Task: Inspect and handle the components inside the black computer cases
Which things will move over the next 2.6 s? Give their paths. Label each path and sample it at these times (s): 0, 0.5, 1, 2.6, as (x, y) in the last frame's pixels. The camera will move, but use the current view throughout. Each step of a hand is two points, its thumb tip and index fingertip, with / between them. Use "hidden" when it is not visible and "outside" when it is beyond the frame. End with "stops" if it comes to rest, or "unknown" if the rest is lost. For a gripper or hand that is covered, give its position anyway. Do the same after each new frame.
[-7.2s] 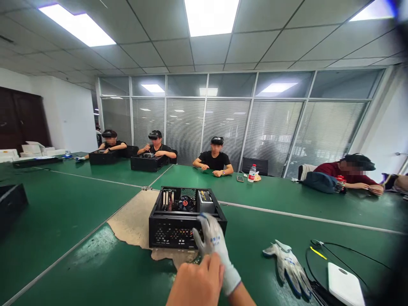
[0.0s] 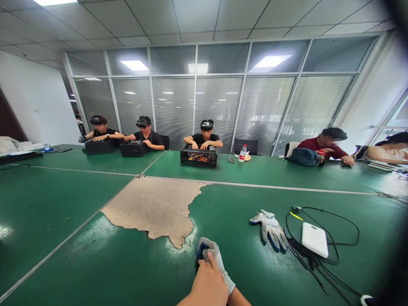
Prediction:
black computer case with orange and yellow wires: (199, 156) (199, 156) (199, 156) (219, 251)
left hand: (222, 280)/(219, 269) (222, 280)/(218, 269) (225, 289)/(219, 281) (189, 227)/(195, 222)
right hand: (205, 273)/(192, 262) (202, 270)/(190, 254) (200, 253)/(191, 252) (211, 238)/(210, 233)

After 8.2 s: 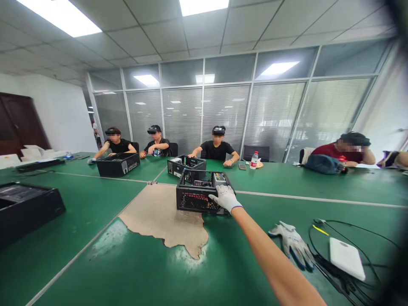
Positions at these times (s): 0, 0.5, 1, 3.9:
black computer case with yellow-labelled power supply: (204, 192) (234, 243) (244, 258) (248, 272)
right hand: (212, 193)/(218, 187) (252, 241)/(241, 239) (234, 254)/(233, 263) (239, 273)/(235, 270)

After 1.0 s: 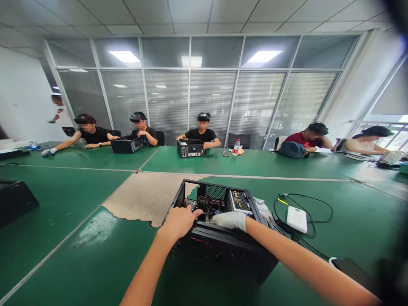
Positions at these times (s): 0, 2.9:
black computer case with yellow-labelled power supply: (220, 228) (222, 237)
left hand: (198, 212)/(190, 213) (204, 227)/(201, 225)
right hand: (213, 226)/(211, 234) (214, 239)/(213, 238)

